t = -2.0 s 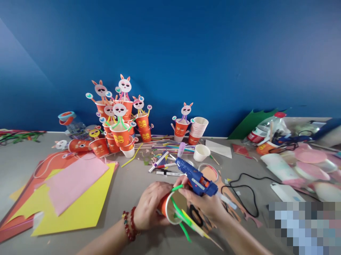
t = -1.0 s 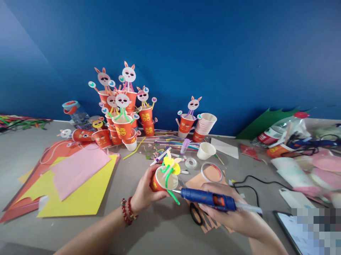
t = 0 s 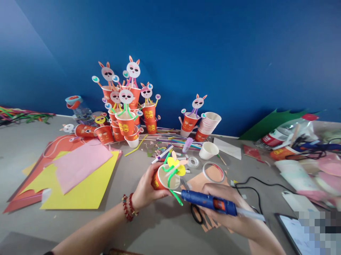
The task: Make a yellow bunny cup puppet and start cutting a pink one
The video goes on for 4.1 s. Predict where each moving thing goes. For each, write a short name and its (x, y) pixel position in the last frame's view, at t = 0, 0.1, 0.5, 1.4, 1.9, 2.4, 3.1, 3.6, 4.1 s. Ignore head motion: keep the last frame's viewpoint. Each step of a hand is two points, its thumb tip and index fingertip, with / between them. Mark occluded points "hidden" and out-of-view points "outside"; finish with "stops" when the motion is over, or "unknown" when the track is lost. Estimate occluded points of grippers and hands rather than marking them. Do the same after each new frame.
blue hot glue gun: (210, 202) (210, 203) (212, 203) (207, 203) (208, 203) (207, 204) (210, 206) (211, 207) (249, 189)
left hand: (173, 197)/(164, 165) (173, 198)/(164, 165) (173, 198)/(164, 165) (172, 197)/(163, 165) (172, 197)/(162, 165) (172, 200)/(163, 165) (171, 198)/(162, 165) (171, 195)/(161, 164) (169, 192)/(159, 164)
right hand: (202, 205)/(212, 213) (202, 207)/(212, 214) (204, 207)/(213, 212) (203, 204)/(214, 211) (201, 203)/(212, 209) (202, 204)/(213, 213) (204, 204)/(215, 213) (205, 204)/(216, 215) (225, 184)/(217, 189)

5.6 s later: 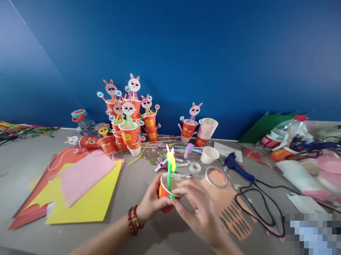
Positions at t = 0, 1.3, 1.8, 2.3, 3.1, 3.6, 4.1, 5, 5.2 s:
red paper cup puppet with yellow bunny head: (168, 190) (168, 188) (168, 192) (163, 204) (173, 220) (176, 216) (176, 215) (175, 213) (172, 210)
left hand: (171, 200)/(170, 175) (172, 199)/(169, 175) (166, 196)/(168, 177) (149, 193)/(176, 195) (162, 205)/(179, 236) (159, 201)/(179, 224) (159, 199)/(181, 223) (160, 199)/(180, 220) (158, 196)/(183, 211)
right hand: (175, 198)/(173, 197) (178, 198)/(177, 201) (180, 198)/(177, 201) (205, 181)/(201, 181) (183, 201)/(180, 195) (185, 194)/(187, 196) (184, 194)/(187, 195) (185, 192)/(184, 192) (190, 189)/(181, 185)

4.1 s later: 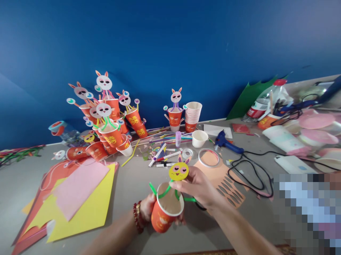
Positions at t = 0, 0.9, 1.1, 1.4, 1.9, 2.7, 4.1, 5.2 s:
red paper cup puppet with yellow bunny head: (168, 204) (167, 203) (163, 201) (156, 199) (154, 199) (157, 203) (156, 197) (157, 200)
left hand: (152, 193)/(177, 209) (153, 193)/(175, 207) (149, 191)/(176, 199) (145, 185)/(168, 196) (144, 184)/(165, 200) (144, 188)/(168, 206) (142, 182)/(166, 207) (146, 183)/(167, 209)
right hand: (171, 184)/(176, 183) (170, 182)/(172, 181) (176, 178)/(169, 176) (179, 188)/(171, 177) (171, 198)/(168, 196) (170, 203)/(170, 204) (173, 199)/(167, 195) (170, 200)/(171, 202)

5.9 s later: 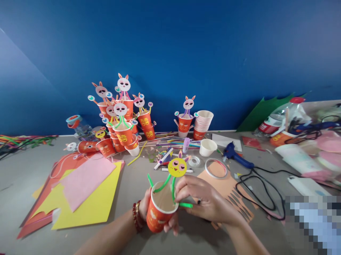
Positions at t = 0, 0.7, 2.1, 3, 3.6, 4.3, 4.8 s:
red paper cup puppet with yellow bunny head: (163, 203) (164, 204) (185, 236) (186, 234) (186, 233) (184, 226) (183, 226)
left hand: (152, 184)/(167, 216) (153, 185)/(168, 219) (166, 228)/(168, 221) (171, 229)/(168, 221) (164, 228)/(166, 220) (167, 216)/(168, 212) (168, 216)/(167, 214)
right hand: (181, 206)/(178, 205) (182, 208)/(178, 208) (205, 232)/(203, 231) (206, 231)/(202, 228) (216, 240)/(207, 227) (203, 222)/(199, 218) (202, 222)/(197, 219)

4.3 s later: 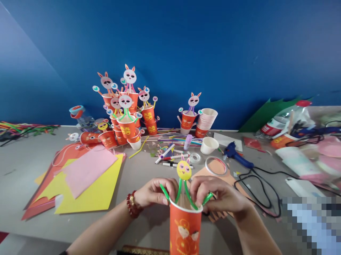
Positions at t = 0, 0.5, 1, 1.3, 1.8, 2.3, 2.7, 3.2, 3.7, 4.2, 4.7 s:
red paper cup puppet with yellow bunny head: (185, 216) (185, 216) (184, 215) (184, 214) (183, 213) (182, 212) (179, 203) (176, 180) (176, 177) stops
left hand: (169, 205)/(170, 203) (170, 206)/(168, 205) (169, 203)/(168, 202) (169, 202)/(169, 201) (169, 200)/(170, 195) (168, 196)/(170, 191) (167, 185)/(169, 182) (163, 173)/(170, 166) (156, 161)/(160, 163) (164, 166)/(163, 169) (161, 163)/(161, 167)
right hand: (204, 212)/(199, 210) (203, 213)/(198, 210) (202, 211)/(199, 210) (202, 211)/(199, 209) (201, 211)/(197, 208) (201, 208)/(198, 207) (196, 199)/(194, 199) (191, 183)/(186, 186) (191, 181)/(185, 182) stops

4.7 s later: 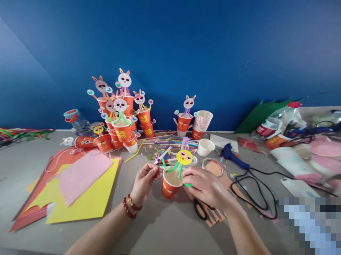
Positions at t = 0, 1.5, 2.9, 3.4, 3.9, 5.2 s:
red paper cup puppet with yellow bunny head: (173, 180) (172, 183) (177, 199) (176, 195) (175, 197) (170, 189)
left hand: (158, 167)/(157, 170) (155, 166)/(156, 166) (126, 206)/(128, 198) unknown
right hand: (187, 183)/(182, 185) (188, 185)/(182, 187) (196, 197)/(197, 199) (194, 196)/(195, 197) (192, 198)/(192, 197) (188, 187)/(185, 185)

